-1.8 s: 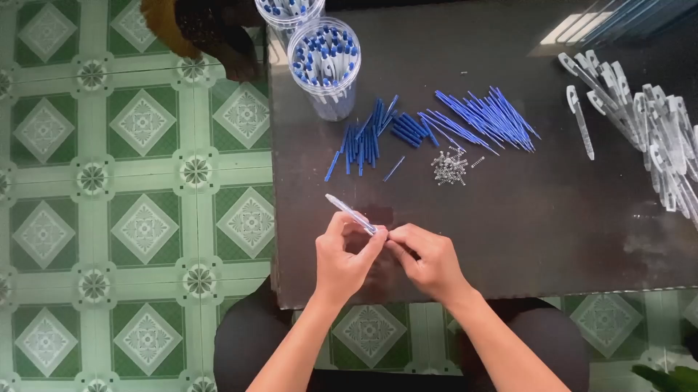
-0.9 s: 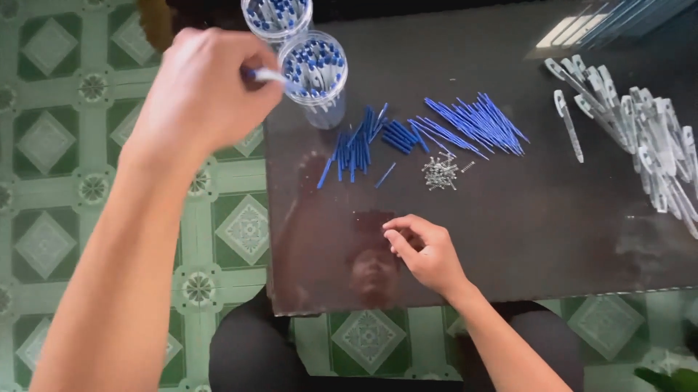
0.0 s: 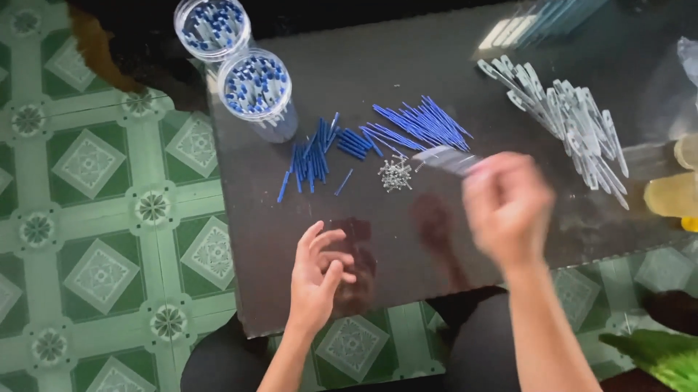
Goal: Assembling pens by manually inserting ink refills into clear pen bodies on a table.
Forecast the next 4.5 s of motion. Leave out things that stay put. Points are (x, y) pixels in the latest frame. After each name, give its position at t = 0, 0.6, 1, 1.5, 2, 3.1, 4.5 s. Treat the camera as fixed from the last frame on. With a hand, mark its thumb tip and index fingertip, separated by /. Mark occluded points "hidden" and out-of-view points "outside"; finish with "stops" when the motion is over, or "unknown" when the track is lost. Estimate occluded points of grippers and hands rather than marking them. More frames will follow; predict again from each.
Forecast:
clear pen body: (449, 161) (290, 239) (288, 241) (316, 252) (305, 245) (318, 255) (308, 241)
blue ink refill: hidden hidden hidden (356, 247) (329, 230) (360, 246) (329, 260)
small metal spring: (420, 166) (420, 166) (420, 166) (420, 166) (420, 168) (382, 235) hidden
left hand: (339, 259)/(322, 223) (282, 240)/(302, 243) (282, 240)/(303, 245) (335, 264)/(336, 257) (320, 252)/(327, 245) (335, 264)/(341, 259) (306, 239)/(307, 224)
right hand: (484, 171)/(478, 171) (441, 161)/(441, 158) (437, 175)/(439, 182) (381, 234)/(377, 237) (428, 171)/(421, 163) (393, 231)/(388, 225) (350, 274)/(343, 269)

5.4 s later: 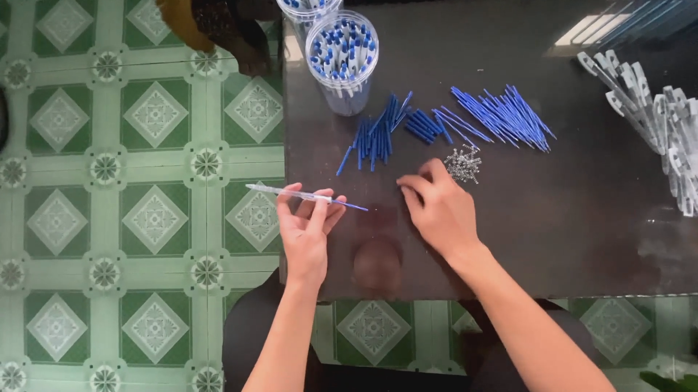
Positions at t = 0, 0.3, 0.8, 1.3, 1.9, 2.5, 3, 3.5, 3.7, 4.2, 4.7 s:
clear pen body: (290, 193) (312, 197) (316, 198) (314, 199) (316, 198) (334, 201) (357, 207) stops
blue ink refill: (340, 204) (360, 214) (364, 215) (363, 216) (364, 216) (353, 212) hidden hidden hidden hidden hidden
dark blue pen plunger: (410, 217) (412, 233) (410, 229) (409, 228) (408, 229) (386, 228) (389, 236) hidden hidden hidden hidden
left hand: (323, 202)/(301, 187) (342, 209)/(320, 191) (344, 210)/(324, 191) (344, 210)/(324, 190) (346, 210)/(327, 190) (363, 217)/(345, 197) (390, 236)/(374, 215) stops
right hand: (406, 189)/(403, 187) (425, 239)/(425, 234) (423, 237)/(427, 235) (422, 237)/(424, 235) (420, 236)/(424, 233) (399, 237)/(397, 236) (394, 244)/(392, 242) (395, 241)/(388, 242) stops

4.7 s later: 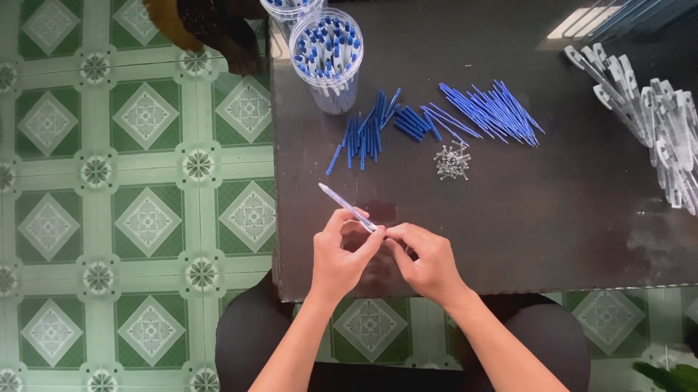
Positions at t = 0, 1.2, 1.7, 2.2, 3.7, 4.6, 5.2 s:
clear pen body: (348, 207) (302, 52) hidden hidden hidden hidden hidden
clear pen body: hidden hidden hidden (545, 110) (351, 234) (321, 222) (331, 226)
blue ink refill: hidden hidden hidden hidden (383, 234) (371, 216) (383, 223)
small metal spring: hidden hidden hidden hidden hidden (467, 175) (413, 216)
left hand: (382, 232)/(370, 216) (276, 51)/(295, 60) (398, 233)/(400, 218) (380, 248)/(389, 241) (371, 248)/(373, 241) (345, 231)/(348, 226) (356, 233)/(359, 231)
right hand: (385, 237)/(378, 238) (389, 236)/(384, 235) (610, 133)/(616, 114) (560, 145)/(566, 152) (417, 248)/(413, 246) (469, 181)/(472, 185) (429, 216)/(428, 209)

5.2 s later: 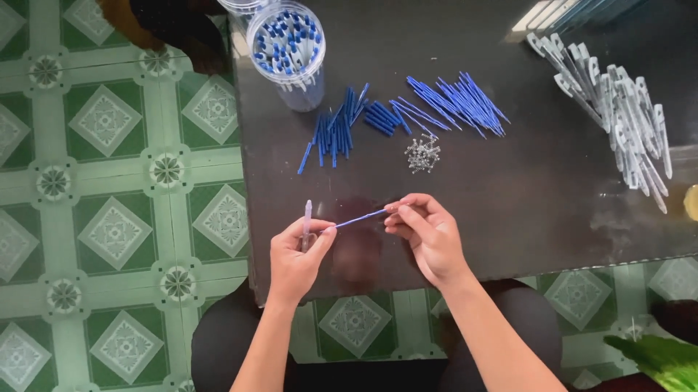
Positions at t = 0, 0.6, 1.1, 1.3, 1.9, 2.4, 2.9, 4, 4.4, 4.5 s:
clear pen body: (306, 225) (308, 227) (335, 235) (299, 219) (303, 213) (322, 221) (260, 210) (283, 209) (302, 214) (302, 214)
blue ink refill: (359, 219) (361, 221) (380, 222) (369, 241) (334, 249) (336, 232) (308, 218) (331, 227) (324, 223) (324, 222)
left hand: (332, 231)/(335, 228) (331, 235)/(333, 231) (362, 247)/(359, 242) (301, 221)/(323, 209) (305, 218)/(311, 200) (331, 228)/(331, 214) (269, 211)/(262, 204) (291, 211)/(286, 203) (311, 217)/(305, 208) (313, 218)/(307, 208)
right hand: (404, 209)/(403, 202) (401, 212)/(399, 204) (375, 228)/(366, 226) (367, 243)/(360, 241) (352, 264)/(346, 265) (356, 250)/(359, 242) (355, 159)/(360, 155) (375, 248)/(371, 243) (370, 246)/(369, 238) (369, 245)/(368, 239)

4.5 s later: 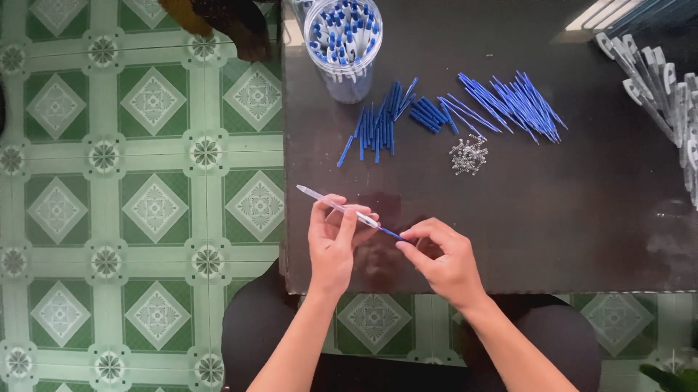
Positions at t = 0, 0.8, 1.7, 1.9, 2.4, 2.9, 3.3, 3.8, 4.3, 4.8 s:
clear pen body: (338, 206) (358, 211) (334, 95) (326, 53) hidden hidden hidden hidden hidden hidden
clear pen body: hidden hidden hidden hidden (686, 144) (444, 224) (384, 221) (353, 208) (354, 221) (313, 204)
blue ink refill: hidden hidden hidden hidden hidden hidden hidden hidden (393, 241) (374, 207)
left hand: (349, 210)/(343, 200) (370, 218)/(363, 206) outside/(280, 27) (316, 52)/(311, 45) (331, 36)/(319, 19) (384, 240)/(384, 214) (386, 232)/(394, 226) (360, 220)/(363, 225) (381, 240)/(359, 252) (350, 213)/(327, 235)
right hand: (403, 244)/(402, 237) (396, 245)/(394, 241) (409, 234)/(403, 238) (488, 196)/(479, 200) (666, 138)/(677, 134) (483, 232)/(485, 229) (509, 143)/(506, 142) (523, 130)/(521, 138) (426, 249)/(426, 247) (472, 179)/(478, 173)

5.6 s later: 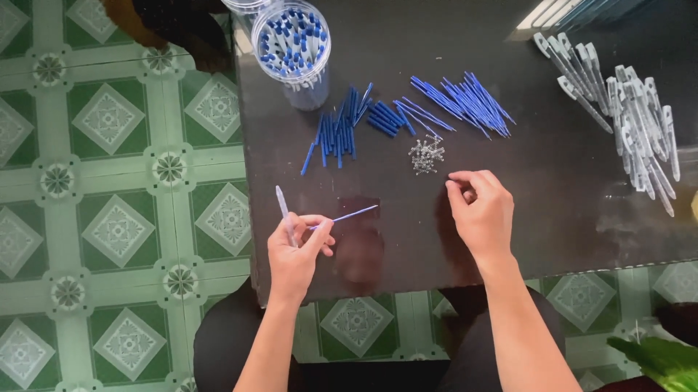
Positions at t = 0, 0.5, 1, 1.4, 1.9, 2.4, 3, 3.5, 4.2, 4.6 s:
clear pen body: (286, 215) (293, 217) (294, 219) (311, 223) (290, 217) (307, 213) (258, 209) (255, 207) (264, 209) (274, 210)
blue ink refill: (347, 216) (353, 222) (355, 224) (367, 230) (368, 242) (359, 246) (302, 224) (301, 219) (310, 221) (321, 224)
small metal spring: (448, 179) (388, 216) (389, 217) (389, 222) (370, 218) (351, 226) (281, 204) (278, 200) (285, 203) (296, 206)
dark blue pen plunger: hidden hidden hidden hidden hidden hidden hidden (369, 151) (358, 252) (354, 249)
left hand: (326, 222)/(302, 242) (334, 227)/(306, 246) (336, 229)/(310, 247) (349, 236)/(318, 253) (298, 220)/(308, 230) (320, 232)/(328, 227) (285, 213)/(295, 209) (285, 210)/(289, 202) (292, 211)/(295, 205) (303, 213)/(306, 208)
right hand: (452, 185)/(451, 180) (399, 215)/(396, 209) (402, 217)/(401, 212) (385, 227)/(382, 223) (369, 242)/(363, 242) (361, 248)/(355, 243) (355, 159)/(361, 157) (376, 163)/(381, 164) (371, 261)/(360, 253) (366, 260)/(357, 251)

